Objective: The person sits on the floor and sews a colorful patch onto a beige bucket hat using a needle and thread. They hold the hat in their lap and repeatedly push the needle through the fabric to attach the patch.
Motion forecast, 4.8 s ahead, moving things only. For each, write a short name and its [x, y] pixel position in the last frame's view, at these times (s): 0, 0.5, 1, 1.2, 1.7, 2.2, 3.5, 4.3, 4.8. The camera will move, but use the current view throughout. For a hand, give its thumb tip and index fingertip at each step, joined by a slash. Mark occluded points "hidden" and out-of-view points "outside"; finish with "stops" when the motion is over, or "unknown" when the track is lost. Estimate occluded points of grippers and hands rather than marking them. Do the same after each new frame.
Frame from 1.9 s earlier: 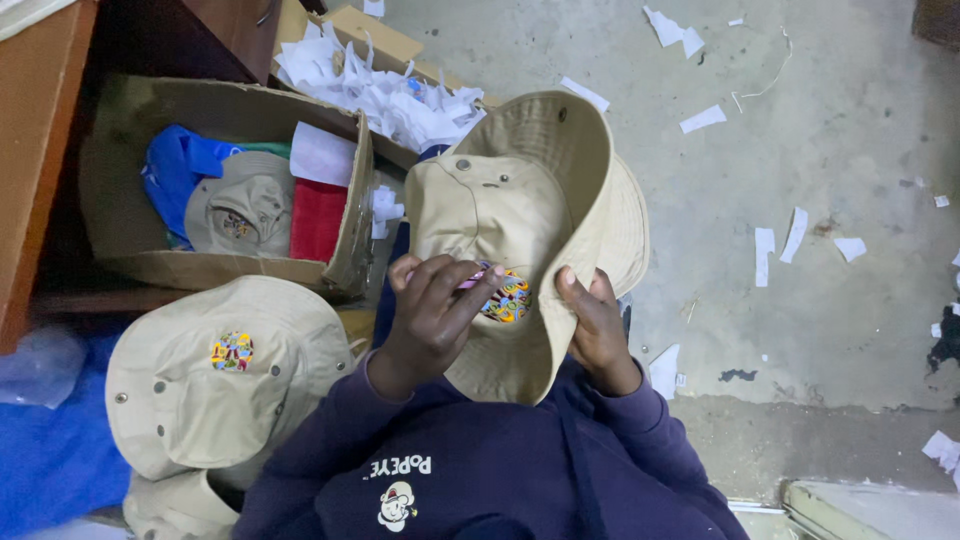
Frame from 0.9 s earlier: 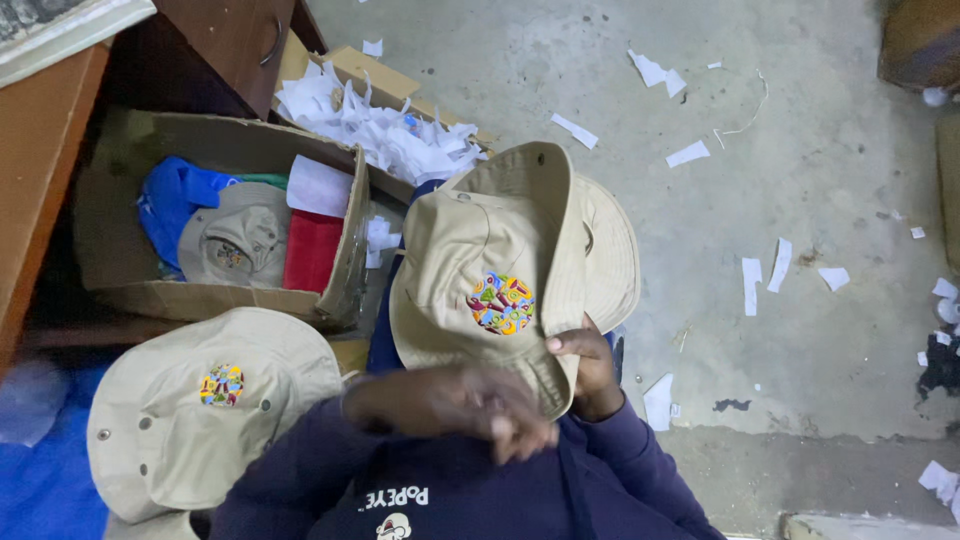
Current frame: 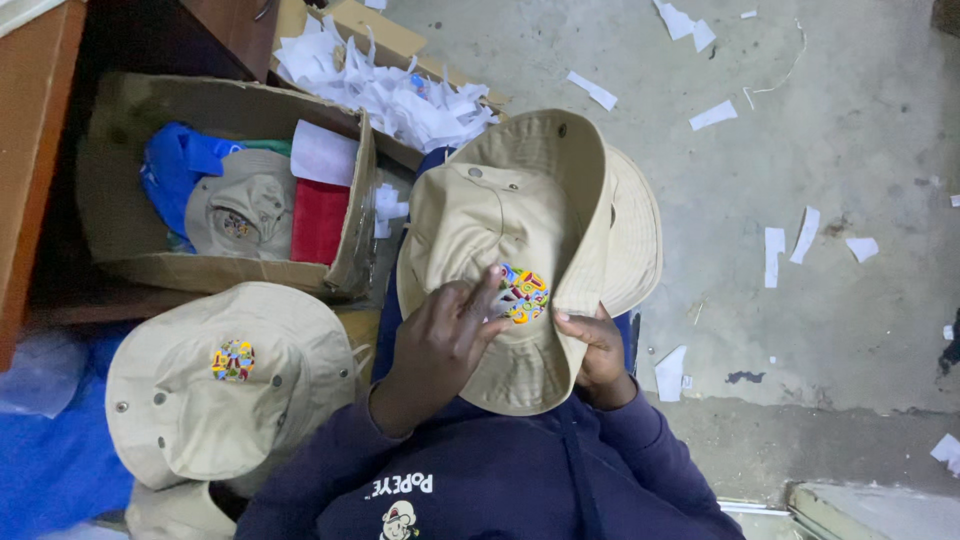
left hand: [516, 332]/[503, 278] [517, 320]/[511, 294] [516, 319]/[518, 297] [510, 317]/[520, 291] [510, 314]/[517, 285] [508, 315]/[518, 287] [504, 307]/[516, 282] [458, 304]/[447, 252] [502, 331]/[498, 293]
right hand: [560, 322]/[554, 283] [547, 322]/[545, 288] [543, 318]/[542, 284] [544, 318]/[541, 285] [539, 315]/[534, 280] [540, 311]/[535, 276] [540, 312]/[534, 278] [560, 305]/[542, 283] [578, 307]/[552, 284]

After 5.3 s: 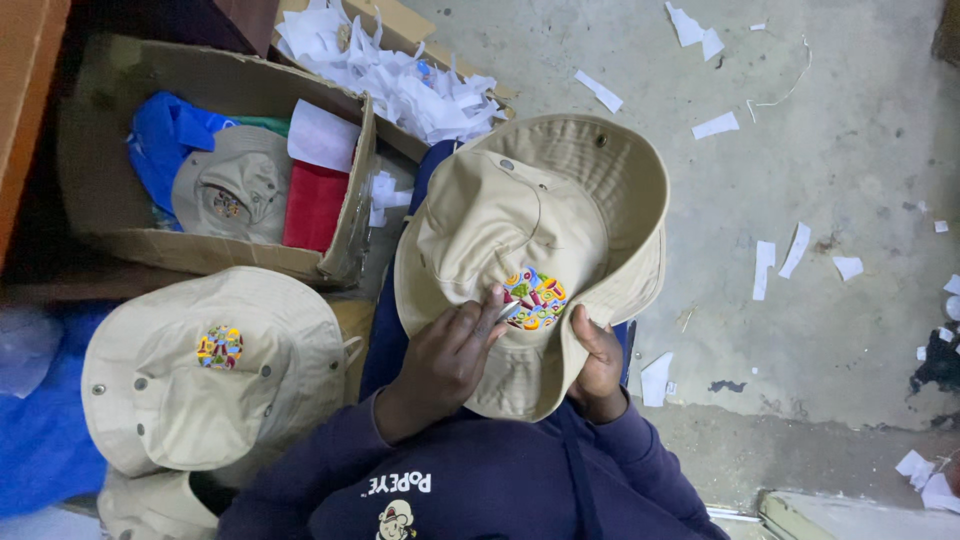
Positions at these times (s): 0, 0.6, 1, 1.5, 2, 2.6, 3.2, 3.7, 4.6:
small pink-handled thread snips: [504, 312] [506, 313] [504, 315] [504, 315] [506, 315] [505, 342] [456, 334] [435, 275] [458, 280]
left hand: [508, 333]/[508, 298] [509, 334]/[512, 297] [507, 336]/[510, 291] [505, 336]/[512, 290] [505, 342]/[513, 298] [508, 332]/[523, 317] [491, 347]/[474, 307] [471, 317]/[509, 301] [482, 310]/[498, 305]
right hand: [578, 318]/[563, 282] [578, 322]/[569, 288] [571, 319]/[559, 285] [571, 319]/[558, 284] [572, 322]/[557, 290] [565, 320]/[551, 292] [565, 314]/[553, 286] [552, 327]/[550, 292] [557, 323]/[556, 288]

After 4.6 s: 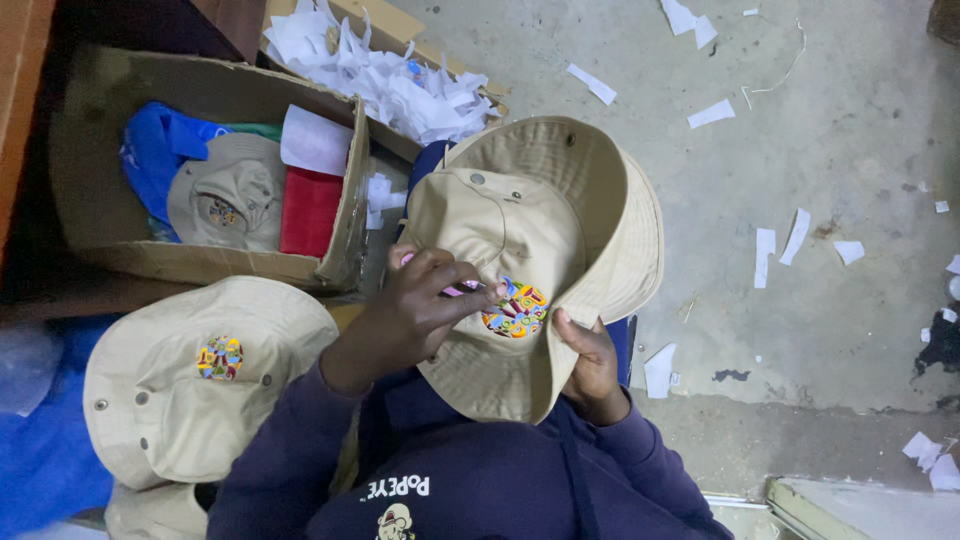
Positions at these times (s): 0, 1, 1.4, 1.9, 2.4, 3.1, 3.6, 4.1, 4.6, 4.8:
small pink-handled thread snips: [454, 285] [465, 285] [460, 288] [494, 325] [473, 325] [474, 321] [483, 318] [499, 322] [483, 321] [484, 323]
left hand: [480, 315]/[496, 309] [486, 307]/[512, 299] [493, 313]/[505, 294] [501, 341]/[495, 310] [499, 345]/[503, 319] stops
right hand: [556, 323]/[554, 289] [546, 316]/[538, 286] [547, 314]/[539, 288] [545, 327]/[530, 307] [543, 321]/[540, 294] [547, 319]/[539, 289] [546, 322]/[540, 292] stops

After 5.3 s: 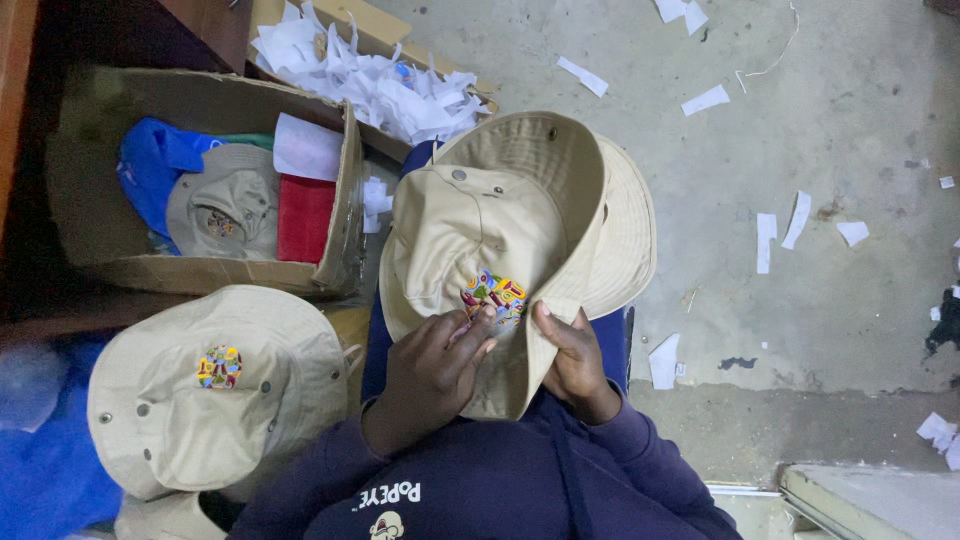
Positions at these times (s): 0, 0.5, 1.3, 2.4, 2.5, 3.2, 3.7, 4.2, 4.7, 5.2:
beige bucket hat with colorful patch: [494, 262] [495, 261] [497, 261] [497, 261] [497, 262] [503, 260] [500, 262] [493, 262] [505, 262] [519, 255]
small pink-handled thread snips: [474, 327] [473, 328] [467, 329] [470, 328] [472, 328] [491, 323] [472, 318] [461, 314] [449, 316] [491, 317]
left hand: [494, 346]/[496, 321] [494, 348]/[499, 322] [495, 348]/[498, 318] [481, 355]/[500, 325] [482, 359]/[503, 323] [490, 346]/[502, 317] [476, 349]/[499, 325] [473, 334]/[498, 320] [464, 340]/[466, 301] [487, 349]/[494, 327]
right hand: [536, 315]/[531, 289] [535, 315]/[530, 291] [541, 309]/[531, 291] [545, 310]/[528, 291] [545, 311]/[526, 291] [544, 308]/[534, 288] [545, 312]/[535, 292] [542, 312]/[530, 288] [572, 301]/[531, 284] [601, 292]/[548, 262]

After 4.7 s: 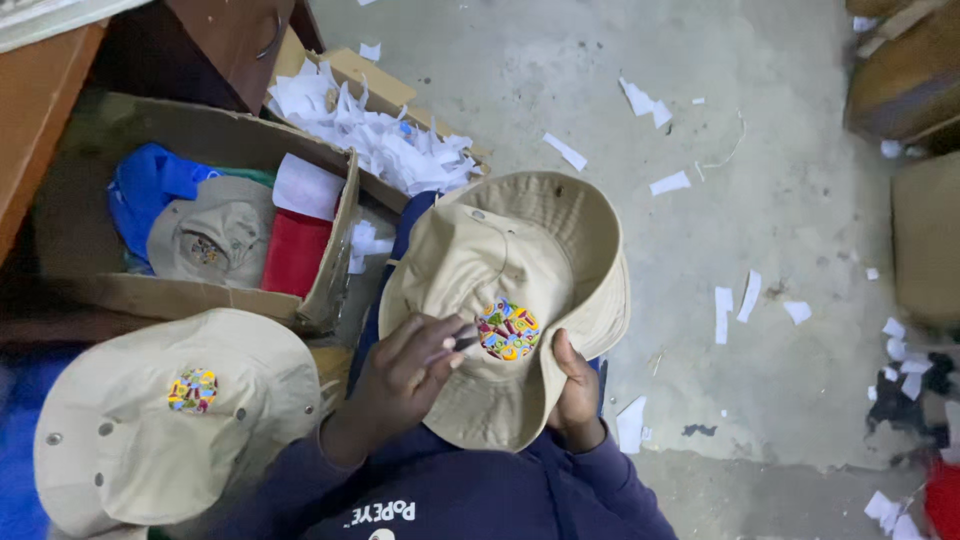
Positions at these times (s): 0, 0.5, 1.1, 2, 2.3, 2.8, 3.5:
beige bucket hat with colorful patch: [499, 303] [514, 296] [509, 301] [505, 299] [512, 297] [514, 287] [550, 266]
small pink-handled thread snips: [453, 343] [489, 349] [487, 348] hidden hidden hidden hidden
left hand: [465, 367]/[470, 330] [483, 378]/[491, 358] [487, 379]/[489, 356] [479, 374]/[488, 347] [507, 403]/[531, 374] [468, 327]/[477, 279] [521, 358]/[550, 337]
right hand: [559, 343]/[521, 325] [587, 334]/[540, 305] [579, 342]/[536, 315] [564, 343]/[519, 319] [566, 362]/[536, 340] [548, 348]/[532, 321] [551, 349]/[549, 320]

